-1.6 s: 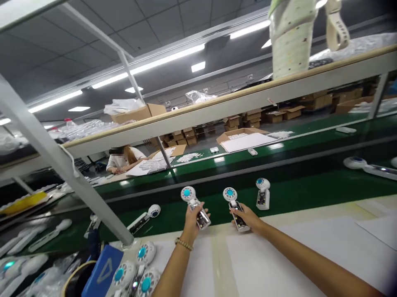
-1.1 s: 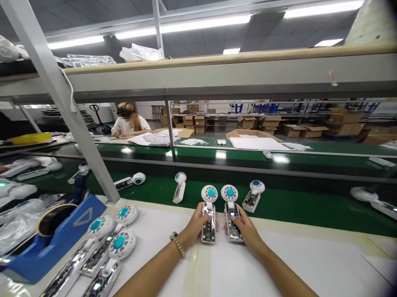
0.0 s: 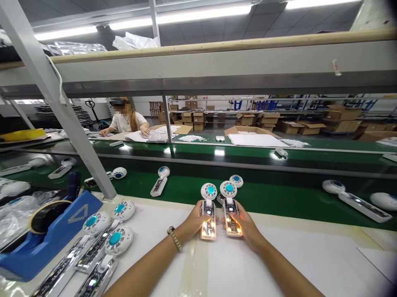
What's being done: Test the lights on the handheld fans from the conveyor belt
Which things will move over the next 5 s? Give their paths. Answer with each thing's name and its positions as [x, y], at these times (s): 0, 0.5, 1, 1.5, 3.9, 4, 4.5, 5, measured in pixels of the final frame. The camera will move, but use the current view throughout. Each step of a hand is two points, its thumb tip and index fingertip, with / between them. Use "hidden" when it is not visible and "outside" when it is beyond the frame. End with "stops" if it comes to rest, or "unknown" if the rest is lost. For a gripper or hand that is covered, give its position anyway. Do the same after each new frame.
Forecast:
white handheld fan: [208, 211] [207, 211] [208, 212] [209, 213] [182, 191] stops
white handheld fan: [231, 209] [231, 213] [230, 211] [231, 212] [212, 204] stops
white handheld fan: [104, 266] [104, 266] [104, 266] [104, 266] [113, 280] [135, 263] [206, 218] [207, 218]
white handheld fan: [355, 200] [355, 200] [355, 200] [355, 200] [242, 198] [238, 202] [232, 213] [233, 215]
left hand: [214, 217]/[211, 205] [212, 216]/[209, 204] [214, 217]/[209, 204] [215, 221]/[210, 205] [127, 283]/[115, 268] [149, 266]/[139, 252] [211, 220]/[207, 211] [213, 223]/[210, 212]
right hand: [230, 210]/[229, 200] [231, 211]/[230, 201] [229, 213]/[231, 200] [229, 215]/[230, 200] [241, 199]/[241, 201] [233, 207]/[232, 205] [230, 216]/[231, 206] [231, 216]/[230, 206]

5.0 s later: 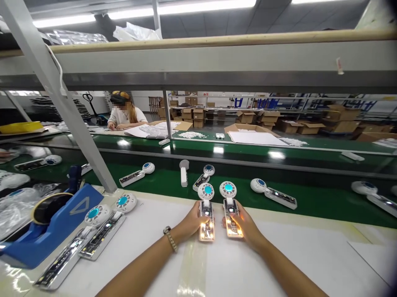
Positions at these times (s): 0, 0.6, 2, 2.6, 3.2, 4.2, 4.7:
white handheld fan: [206, 212] [208, 212] [211, 212] [212, 211] [184, 188] [130, 162] [130, 162]
white handheld fan: [231, 210] [233, 209] [238, 210] [239, 208] [239, 202] [241, 184] [241, 184]
white handheld fan: [109, 226] [109, 226] [109, 226] [109, 226] [109, 226] [118, 216] [163, 209]
white handheld fan: [274, 194] [274, 194] [274, 194] [274, 194] [274, 194] [247, 203] [230, 209]
left hand: [212, 217]/[210, 207] [213, 217]/[210, 206] [213, 222]/[209, 206] [213, 222]/[209, 206] [191, 175]/[194, 188] [120, 223]/[112, 229] [175, 210]/[169, 207]
right hand: [230, 210]/[228, 201] [230, 209]/[230, 201] [230, 215]/[232, 199] [230, 214]/[232, 198] [238, 189]/[236, 204] unknown

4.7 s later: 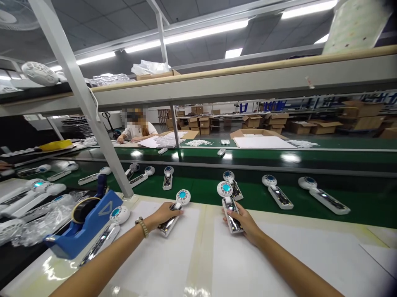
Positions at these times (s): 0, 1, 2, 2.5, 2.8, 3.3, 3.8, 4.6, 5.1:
white handheld fan: [174, 212] [209, 205] [210, 202] [209, 202] [207, 201] [209, 198] [209, 196] [197, 174] [183, 174]
white handheld fan: [230, 207] [229, 208] [231, 206] [230, 208] [229, 207] [229, 206] [230, 206] [242, 187] [233, 184]
white handheld fan: [277, 191] [277, 191] [277, 191] [277, 191] [277, 191] [277, 191] [277, 191] [277, 191] [175, 179]
white handheld fan: [324, 195] [324, 195] [324, 195] [324, 195] [324, 195] [324, 195] [324, 195] [324, 195] [206, 183]
left hand: [184, 212]/[179, 210] [214, 213]/[212, 202] [216, 212]/[212, 202] [216, 213]/[212, 202] [217, 215]/[213, 202] [217, 214]/[213, 202] [217, 214]/[212, 201] [203, 176]/[201, 181] [189, 188]/[183, 187]
right hand: [228, 209]/[228, 201] [230, 210]/[232, 203] [231, 208]/[233, 201] [231, 209]/[233, 202] [231, 212]/[232, 200] [231, 212]/[231, 200] [231, 212]/[232, 200] [246, 181]/[248, 184] [207, 191]/[209, 191]

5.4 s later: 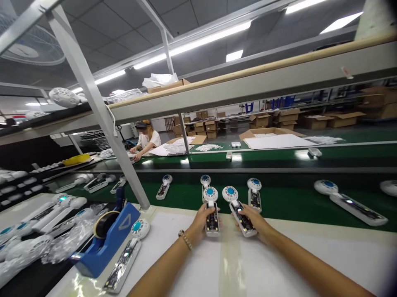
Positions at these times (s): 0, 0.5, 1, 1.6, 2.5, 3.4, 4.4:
white handheld fan: [212, 211] [228, 222] [230, 218] [229, 218] [229, 218] [228, 224] [210, 183]
white handheld fan: [239, 211] [249, 214] [252, 211] [253, 212] [253, 212] [257, 215] [230, 200]
left hand: [215, 209]/[213, 207] [229, 230]/[224, 218] [229, 226]/[223, 216] [228, 226]/[222, 216] [230, 230]/[223, 216] [225, 224]/[226, 221] [138, 252]/[125, 249]
right hand: [238, 212]/[236, 207] [244, 219]/[243, 210] [245, 219]/[241, 212] [246, 218]/[243, 210] [246, 224]/[243, 209] [253, 228]/[246, 217] [226, 204]/[231, 199]

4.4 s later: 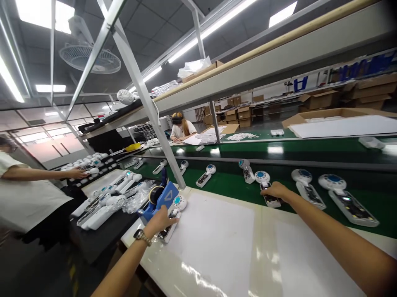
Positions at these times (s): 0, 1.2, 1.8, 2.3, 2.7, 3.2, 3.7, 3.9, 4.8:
white handheld fan: [267, 188] [198, 162] stops
white handheld fan: [347, 200] [304, 220] [303, 219] [306, 218] [306, 217] [308, 217] [306, 216] [306, 215] [306, 212]
white handheld fan: [172, 218] [257, 204] [258, 205] [258, 204] [258, 203] [258, 204] stops
left hand: [179, 218]/[170, 213] [264, 210]/[258, 201] [263, 212]/[259, 201] [264, 211]/[258, 202] [264, 210]/[258, 201] [264, 211]/[259, 200] stops
right hand: [260, 193]/[266, 189] [303, 217]/[301, 208] [303, 220]/[300, 207] [305, 220]/[301, 209] [305, 219]/[301, 208] [306, 219]/[302, 207] [306, 223]/[304, 206] [306, 222]/[304, 206] [308, 228]/[302, 207]

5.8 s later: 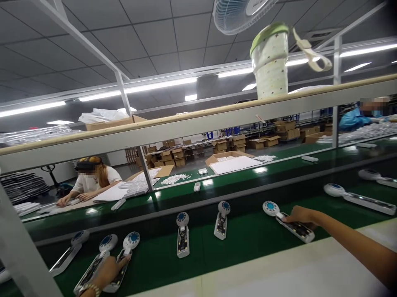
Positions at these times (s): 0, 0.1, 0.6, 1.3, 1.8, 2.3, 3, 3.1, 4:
white handheld fan: [123, 260] [122, 262] outside outside [202, 296] [204, 296] [205, 294] stops
white handheld fan: [286, 226] [283, 224] outside outside [229, 292] [231, 288] [232, 285] [232, 285] [232, 280]
left hand: [131, 254]/[118, 263] [137, 256]/[123, 263] [200, 271]/[193, 262] [211, 292]/[203, 268] [213, 292]/[205, 270] [214, 290]/[206, 271] outside/[206, 271] stops

